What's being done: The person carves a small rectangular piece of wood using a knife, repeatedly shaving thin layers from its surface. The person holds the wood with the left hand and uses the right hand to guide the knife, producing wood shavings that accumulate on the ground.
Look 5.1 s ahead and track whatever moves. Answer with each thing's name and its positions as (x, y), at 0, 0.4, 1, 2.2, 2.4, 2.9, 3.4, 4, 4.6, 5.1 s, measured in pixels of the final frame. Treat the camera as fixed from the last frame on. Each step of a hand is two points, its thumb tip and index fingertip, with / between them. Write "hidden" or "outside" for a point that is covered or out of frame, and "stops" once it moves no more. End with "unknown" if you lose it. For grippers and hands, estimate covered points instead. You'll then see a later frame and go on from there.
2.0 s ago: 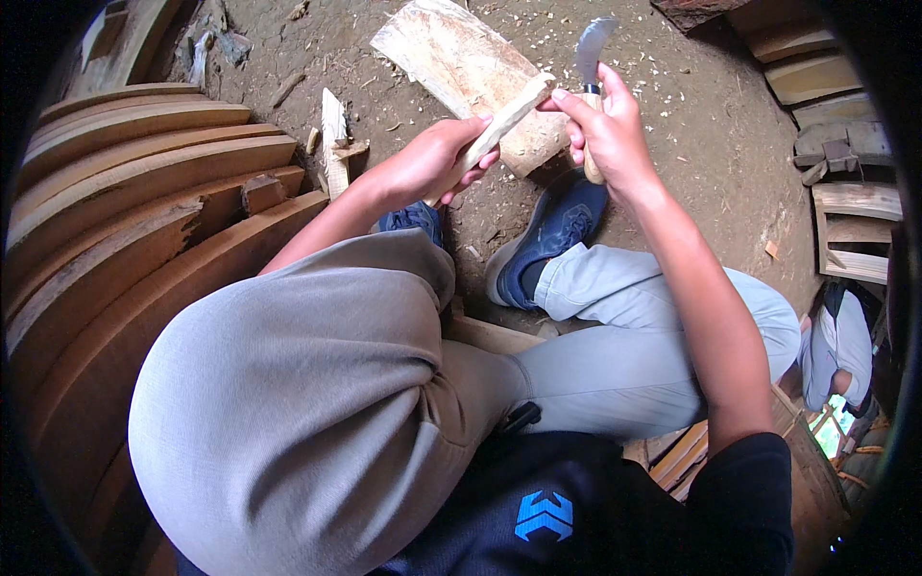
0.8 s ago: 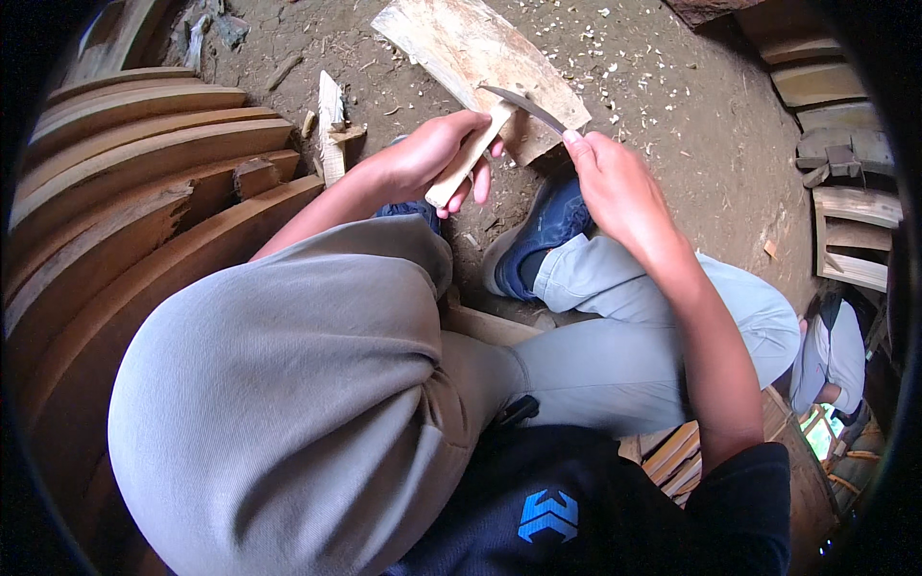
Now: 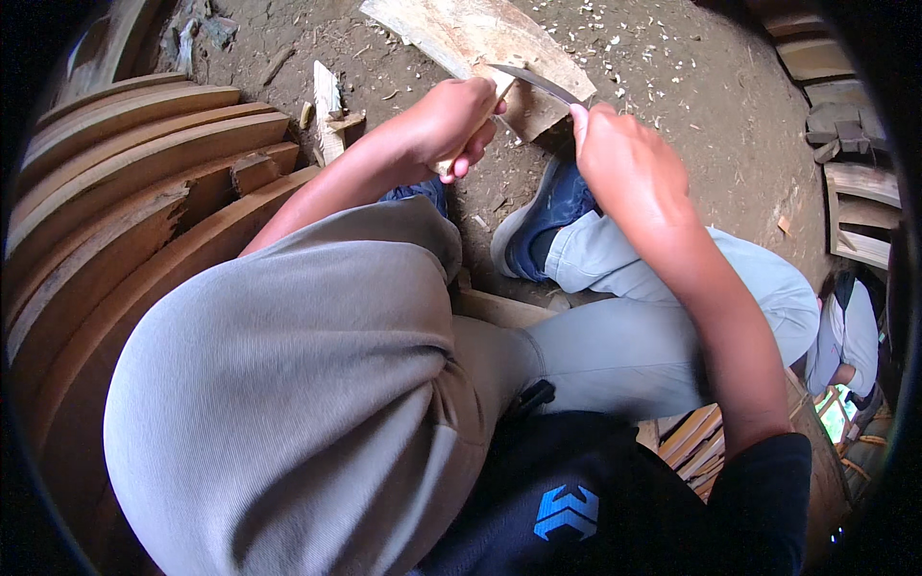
small pale wooden stick: (473, 130) (478, 120) (488, 115) (499, 124) (493, 121) (492, 123) (503, 119) stops
curved knife with wooden handle: (571, 101) (578, 99) (570, 81) (567, 89) (539, 70) (581, 101) (574, 92) (590, 103) (593, 110) (583, 104)
left hand: (499, 85)/(508, 114) (492, 93)/(504, 119) (492, 95)/(504, 115) (507, 98)/(518, 120) (507, 98)/(516, 118) (502, 95)/(514, 114) (513, 95)/(524, 114) (504, 96)/(519, 121) (510, 94)/(516, 129) (518, 93)/(517, 130)
right hand: (583, 110)/(606, 139) (591, 106)/(606, 137) (587, 98)/(591, 122) (571, 98)/(593, 127) (549, 78)/(573, 103) (589, 105)/(606, 135) (583, 96)/(600, 127) (598, 106)/(614, 142) (599, 110)/(619, 153) (593, 108)/(608, 142)

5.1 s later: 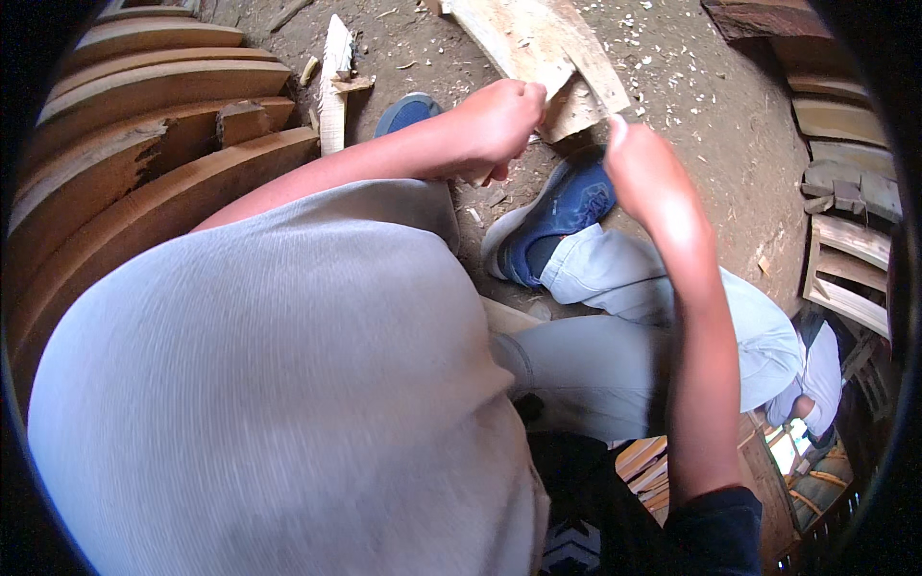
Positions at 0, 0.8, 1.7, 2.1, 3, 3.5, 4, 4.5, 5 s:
small pale wooden stick: (523, 120) (511, 99) (499, 92) (493, 88) (500, 91) (498, 83) outside outside outside
curved knife with wooden handle: (608, 114) (593, 118) (599, 119) (591, 121) (601, 123) (593, 106) hidden hidden outside
left hand: (549, 89)/(538, 128) (519, 89)/(507, 126) (504, 84)/(490, 118) (500, 81)/(482, 117) (509, 87)/(492, 118) (501, 78)/(486, 105) outside outside outside/(626, 10)
right hand: (620, 120)/(624, 157) (611, 125)/(608, 166) (616, 131)/(611, 167) (596, 143)/(595, 160) (603, 145)/(598, 164) (603, 131)/(597, 131) unknown

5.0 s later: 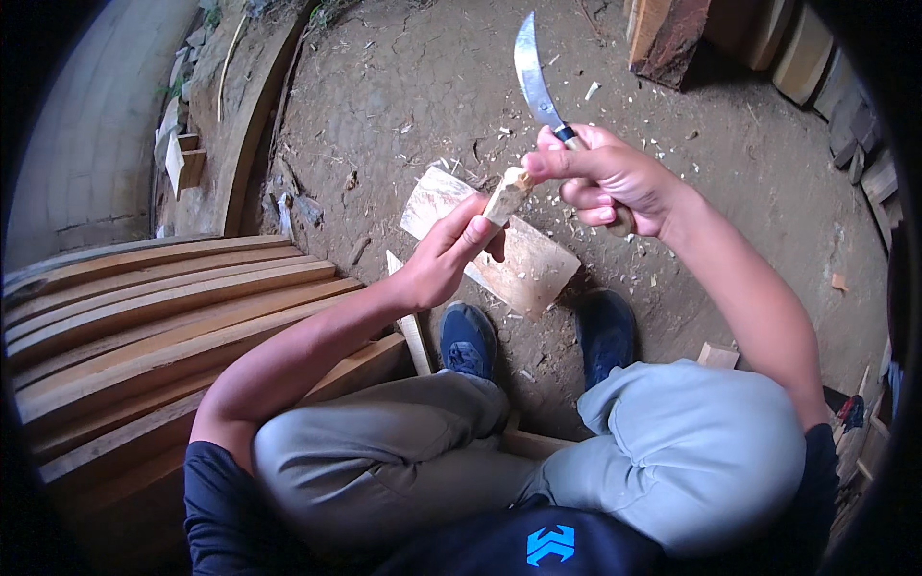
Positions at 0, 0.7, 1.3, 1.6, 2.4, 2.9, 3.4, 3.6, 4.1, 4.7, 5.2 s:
small pale wooden stick: (493, 213) (488, 239) (496, 261) (495, 277) (483, 309) (486, 315) (494, 315) (507, 324) (525, 326) (523, 317) (522, 314)
curved knife with wooden handle: (559, 127) (583, 165) (573, 190) (565, 209) (559, 262) (553, 258) (558, 246) (559, 253) (564, 261) (556, 250) (553, 247)
left hand: (488, 214)/(506, 228) (477, 224)/(483, 273) (506, 260)/(483, 294) (504, 278)/(480, 312) (508, 284)/(503, 306) (508, 279)/(504, 303) (507, 281)/(503, 303) (510, 291)/(518, 308) (522, 284)/(527, 308) stops
right hand: (534, 160)/(563, 156) (554, 213)/(577, 192) (535, 219)/(565, 212) (543, 238)/(561, 235) (568, 263)/(598, 284) (556, 264)/(583, 279) (561, 245)/(600, 256) (564, 257)/(602, 269) (572, 265)/(603, 273) (561, 252)/(602, 263) (564, 262)/(590, 265)

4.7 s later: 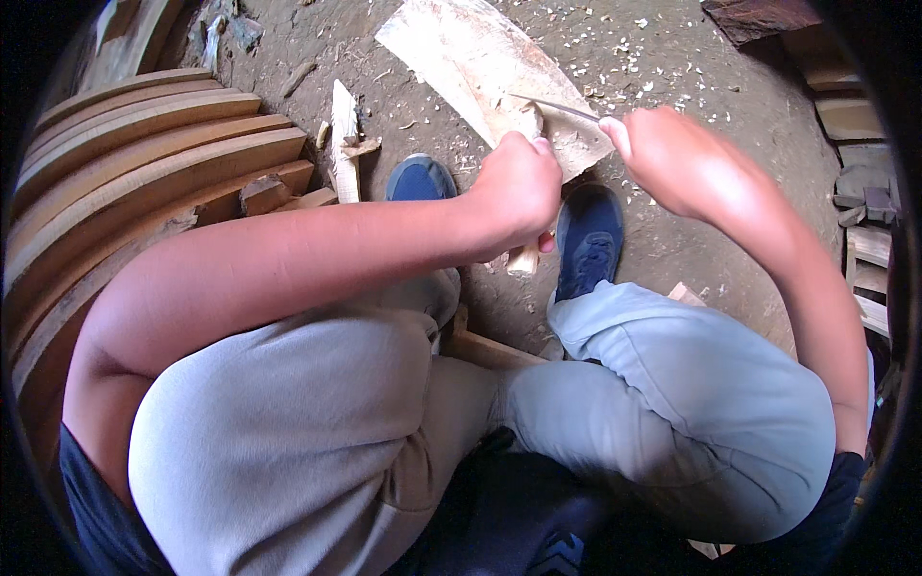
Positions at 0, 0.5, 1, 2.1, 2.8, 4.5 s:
left hand: (543, 141)/(536, 176) (545, 138)/(535, 176) (542, 145)/(524, 174) (559, 139)/(547, 170) (562, 140)/(547, 169) (554, 140)/(548, 157)
right hand: (609, 125)/(645, 159) (608, 139)/(628, 155) (619, 135)/(652, 162) (626, 131)/(654, 159) (613, 119)/(640, 141) (627, 171)/(622, 169)

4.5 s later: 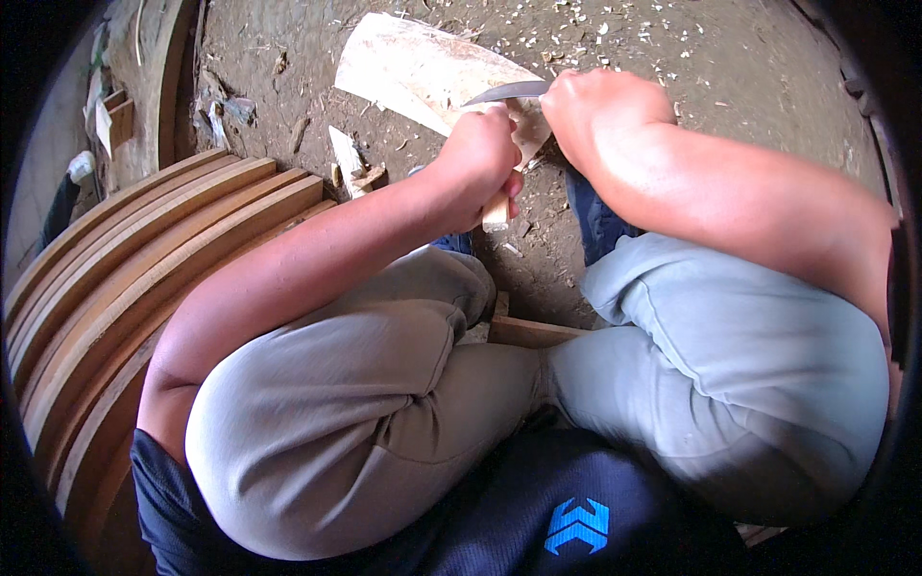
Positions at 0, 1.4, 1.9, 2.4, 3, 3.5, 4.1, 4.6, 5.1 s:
curved knife with wooden handle: (545, 89) (532, 68) (556, 92) (524, 70) (571, 78) (567, 59) (580, 77) (563, 95) (553, 91)
left hand: (505, 117)/(514, 133) (507, 108)/(519, 146) (510, 117)/(516, 136) (512, 113)/(513, 136) (513, 114)/(506, 144) (517, 117)/(507, 141) (496, 121)/(506, 152) (493, 124)/(508, 169) (499, 119)/(510, 158)
right hand: (588, 119)/(587, 118) (570, 85)/(582, 91) (567, 95)/(613, 114) (559, 80)/(575, 85) (587, 81)/(627, 100) (578, 71)/(611, 82) (581, 80)/(619, 94) (573, 92)/(621, 119) (562, 96)/(608, 112)

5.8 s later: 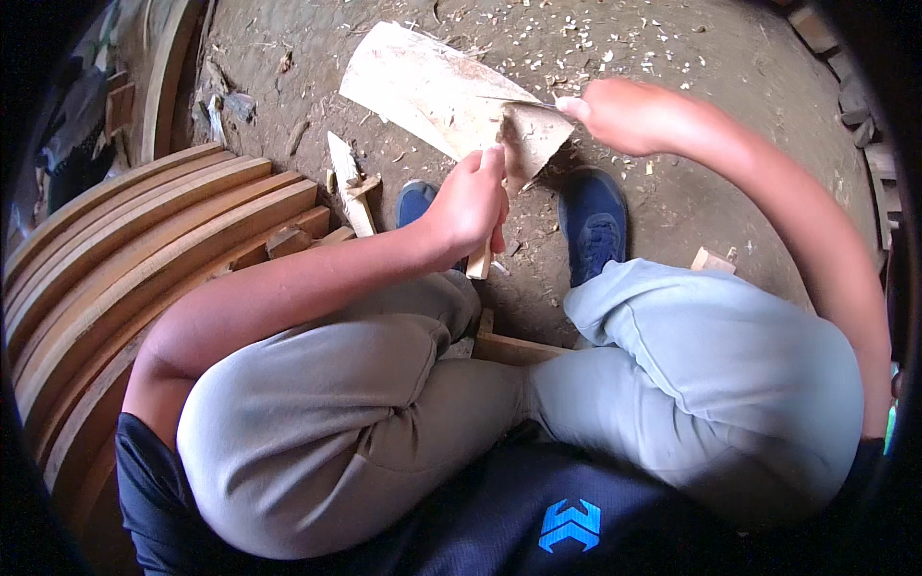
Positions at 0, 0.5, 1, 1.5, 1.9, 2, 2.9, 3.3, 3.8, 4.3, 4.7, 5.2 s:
small pale wooden stick: (490, 193) (471, 197) (483, 196) (495, 199) (498, 195) (501, 196) (503, 192) (475, 192) (474, 197) (474, 198) (476, 199) (476, 190)
curved knife with wooden handle: (556, 108) (557, 122) (557, 133) (560, 140) (551, 131) (549, 131) (573, 121) (558, 101) (565, 130) (570, 130) (563, 138) (566, 141)
left hand: (497, 145)/(504, 178) (482, 154)/(488, 192) (487, 151)/(498, 188) (504, 151)/(507, 188) (506, 152)/(501, 193) (509, 152)/(506, 193) (513, 158)/(507, 186) (495, 172)/(483, 205) (495, 174)/(486, 207) (493, 174)/(484, 208) (495, 176)/(482, 207) (492, 176)/(481, 197)
right hand: (560, 103)/(609, 128) (566, 122)/(607, 152) (559, 127)/(605, 167) (562, 136)/(599, 172) (552, 141)/(593, 161) (555, 146)/(596, 165) (585, 124)/(631, 154) (564, 98)/(620, 122) (567, 131)/(628, 161) (578, 127)/(628, 165) (569, 135)/(613, 169) (577, 137)/(628, 176)

